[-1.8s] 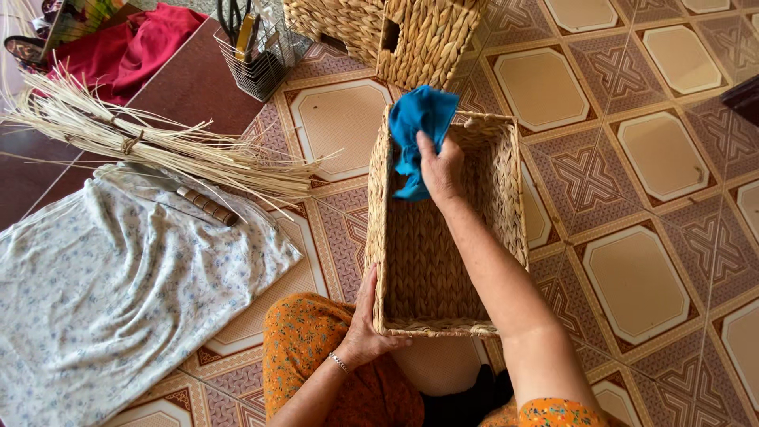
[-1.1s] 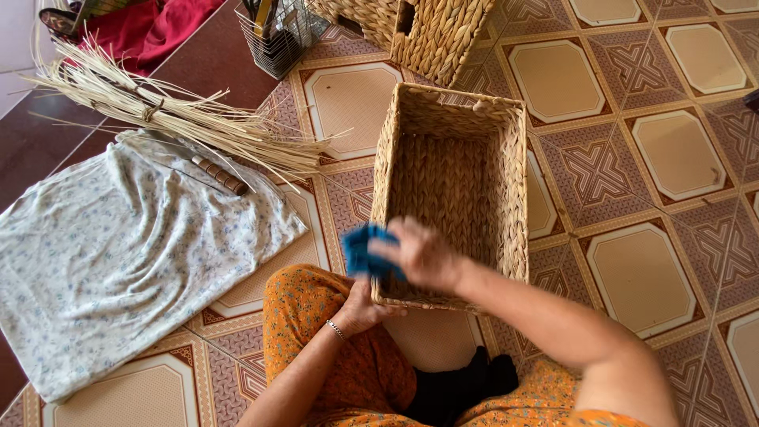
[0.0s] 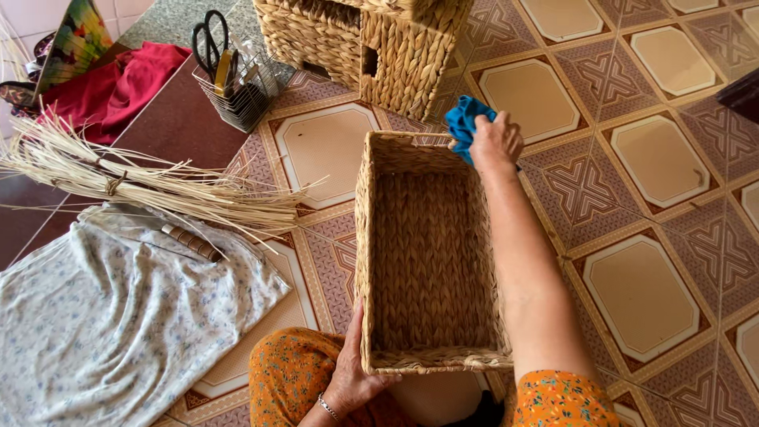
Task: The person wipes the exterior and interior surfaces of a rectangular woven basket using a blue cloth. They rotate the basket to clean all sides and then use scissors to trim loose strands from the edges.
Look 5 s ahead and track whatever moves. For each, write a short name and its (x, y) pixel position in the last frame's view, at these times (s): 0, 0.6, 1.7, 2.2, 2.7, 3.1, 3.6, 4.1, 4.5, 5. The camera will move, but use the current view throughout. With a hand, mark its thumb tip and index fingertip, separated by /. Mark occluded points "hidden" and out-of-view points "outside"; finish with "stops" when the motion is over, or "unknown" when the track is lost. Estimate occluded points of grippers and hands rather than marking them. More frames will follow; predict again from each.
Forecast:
blue cloth: (467, 125) (501, 206) (391, 367) (532, 349) (486, 158) (503, 235) (518, 328) (519, 188) (506, 191) (524, 313)
rectangular woven basket: (434, 251) (430, 246) (421, 234) (429, 248) (429, 248) (432, 244) (426, 234) (427, 238) (435, 235) (431, 230)
left hand: (400, 377)/(358, 300) (393, 359)/(353, 293) (382, 348)/(342, 292) (384, 367)/(353, 297) (372, 344)/(349, 296) (376, 344)/(354, 295) (370, 328)/(348, 278) (371, 315)/(353, 267) (373, 312)/(355, 269) (495, 370)/(482, 320)
right hand: (474, 132)/(478, 125) (499, 211)/(516, 207) (423, 362)/(394, 356) (544, 347)/(525, 323) (493, 174)/(496, 147) (510, 251)/(503, 224) (527, 344)/(514, 326) (524, 190)/(519, 187) (507, 200)/(509, 197) (524, 320)/(515, 313)

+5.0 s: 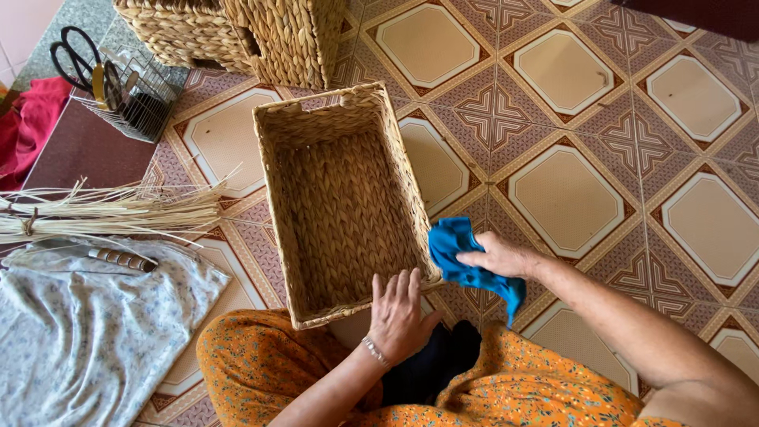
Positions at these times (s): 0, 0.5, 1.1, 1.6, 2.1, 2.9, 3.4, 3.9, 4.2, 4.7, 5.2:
blue cloth: (460, 255) (488, 165) (360, 199) (390, 73) (289, 273) (278, 294) (383, 48) (337, 155) (370, 37) (281, 236) (316, 144)
rectangular woven basket: (344, 205) (324, 185) (369, 161) (352, 178) (340, 164) (343, 161) (341, 176) (343, 172) (337, 172) (347, 167) (343, 170)
left hand: (440, 314)/(415, 272) (419, 243)/(411, 247) (291, 227)/(297, 229) (281, 230)/(292, 236) (251, 229)/(267, 246) (253, 236)/(273, 240) (252, 236)/(270, 247) (251, 232)/(269, 242) (245, 235)/(261, 251) (237, 241)/(263, 255) (245, 240)/(260, 255)
right hand: (459, 260)/(455, 258) (491, 171)/(490, 170) (390, 215)/(367, 196) (394, 92)/(401, 86) (313, 247)/(297, 251) (313, 269)/(293, 272) (395, 67)/(396, 58) (354, 156)/(350, 155) (382, 50)/(381, 42) (314, 215)/(289, 218) (329, 151)/(325, 148)

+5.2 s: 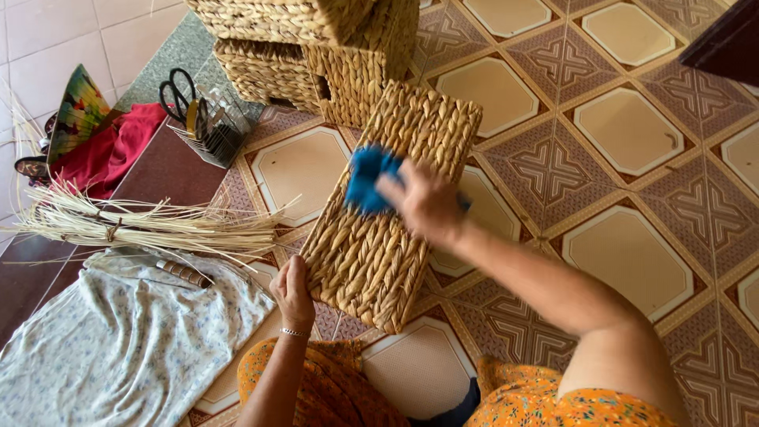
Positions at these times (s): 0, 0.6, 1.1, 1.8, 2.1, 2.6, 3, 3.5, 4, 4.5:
blue cloth: (374, 179) (470, 110) (361, 291) (319, 219) (341, 295) (398, 174) (423, 207) (522, 191) (484, 183) (354, 334)
rectangular woven basket: (391, 205) (389, 209) (386, 196) (388, 205) (396, 203) (384, 210) (385, 197) (407, 248) (409, 250) (425, 252)
left hand: (295, 260)/(305, 276) (295, 257)/(304, 278) (291, 253)/(301, 271) (296, 266)/(299, 276) (304, 268)/(312, 279) (299, 261)/(305, 283) (302, 238)/(313, 246) (297, 249)/(316, 240) (309, 277)/(300, 260) (324, 281)/(304, 258)
right hand: (385, 187)/(381, 183) (465, 120)/(471, 111) (392, 283)/(372, 279) (349, 212)/(340, 215) (370, 290)/(349, 285) (420, 182)/(412, 178) (448, 230)/(442, 211) (530, 188)/(535, 181) (491, 200)/(492, 177) (379, 328)/(368, 322)

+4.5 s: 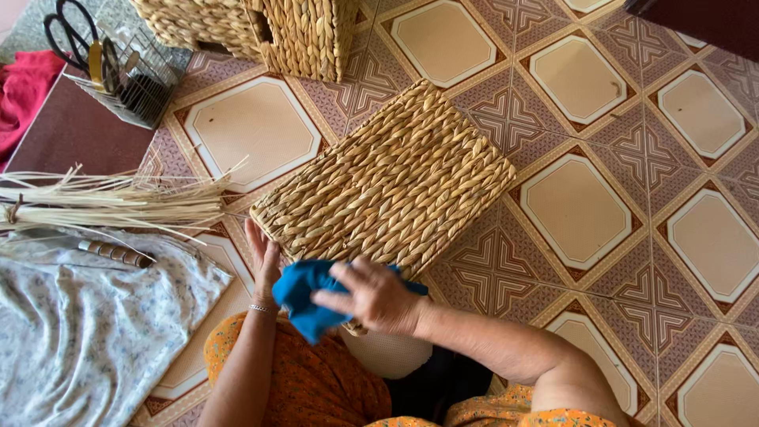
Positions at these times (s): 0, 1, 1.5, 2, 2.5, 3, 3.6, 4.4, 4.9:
blue cloth: (311, 298) (393, 122) (265, 254) (502, 145) (327, 293) (390, 178) (461, 103) (423, 148) (327, 282)
left hand: (273, 240)/(249, 214) (270, 248)/(256, 226) (284, 246)/(269, 225) (281, 236)/(255, 216) (276, 235)/(259, 217) (278, 243)/(268, 232) (280, 241)/(273, 219) (289, 252)/(271, 223) (332, 304)/(312, 278)
right hand: (337, 288)/(324, 283) (403, 133)/(408, 134) (293, 257)/(283, 251) (497, 160)/(497, 150) (347, 290)/(342, 287) (391, 187)/(402, 197) (455, 111)/(462, 94) (439, 155)/(434, 148) (349, 282)/(339, 269)

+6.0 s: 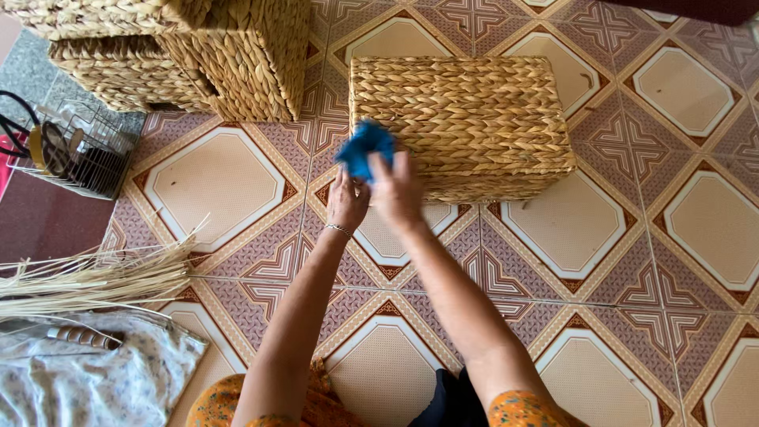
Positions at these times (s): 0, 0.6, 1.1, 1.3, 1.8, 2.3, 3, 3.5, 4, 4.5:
blue cloth: (365, 149) (509, 159) (361, 156) (413, 149) (366, 106) (532, 111) (464, 170) (409, 164) (560, 180) (508, 160)
rectangular woven basket: (458, 127) (434, 140) (434, 140) (434, 140) (434, 140) (434, 140) (468, 145) (457, 133) (456, 125) (478, 122)
left hand: (369, 181)/(345, 154) (168, 383)/(141, 371) (160, 381)/(122, 387) (148, 384)/(111, 393) (151, 380)/(116, 386) (173, 318)/(138, 314) (416, 217)/(405, 141) (396, 178)/(403, 120) (404, 179)/(388, 108) (411, 174)/(395, 102)
right hand: (382, 171)/(374, 158) (497, 175)/(506, 162) (376, 176)/(371, 157) (420, 162)/(423, 149) (372, 121)/(375, 117) (524, 116)/(539, 110) (485, 183)/(480, 175) (430, 181)/(426, 171) (544, 192)/(572, 183) (494, 185)/(514, 166)

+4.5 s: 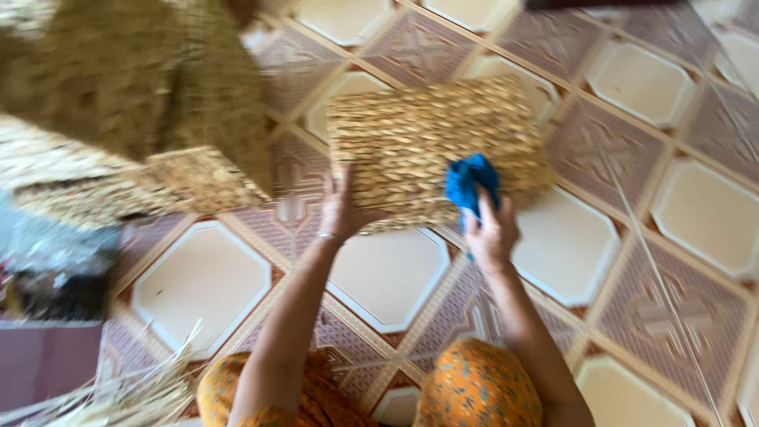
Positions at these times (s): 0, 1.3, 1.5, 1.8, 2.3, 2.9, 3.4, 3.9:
blue cloth: (471, 184) (385, 162) (403, 176) (423, 237) (440, 257) (577, 235) (520, 205) (394, 263)
rectangular woven basket: (436, 151) (454, 120) (458, 127) (466, 107) stops
rectangular woven basket: (89, 71) hidden hidden outside (212, 195) (421, 249) (443, 251) (457, 248)
right hand: (466, 210)/(478, 188) (402, 178)/(390, 164) (412, 191)/(411, 173) (419, 231)/(427, 218) (437, 248)/(436, 235) (576, 229)/(585, 216) (522, 235)/(537, 218) (443, 279)/(436, 266)

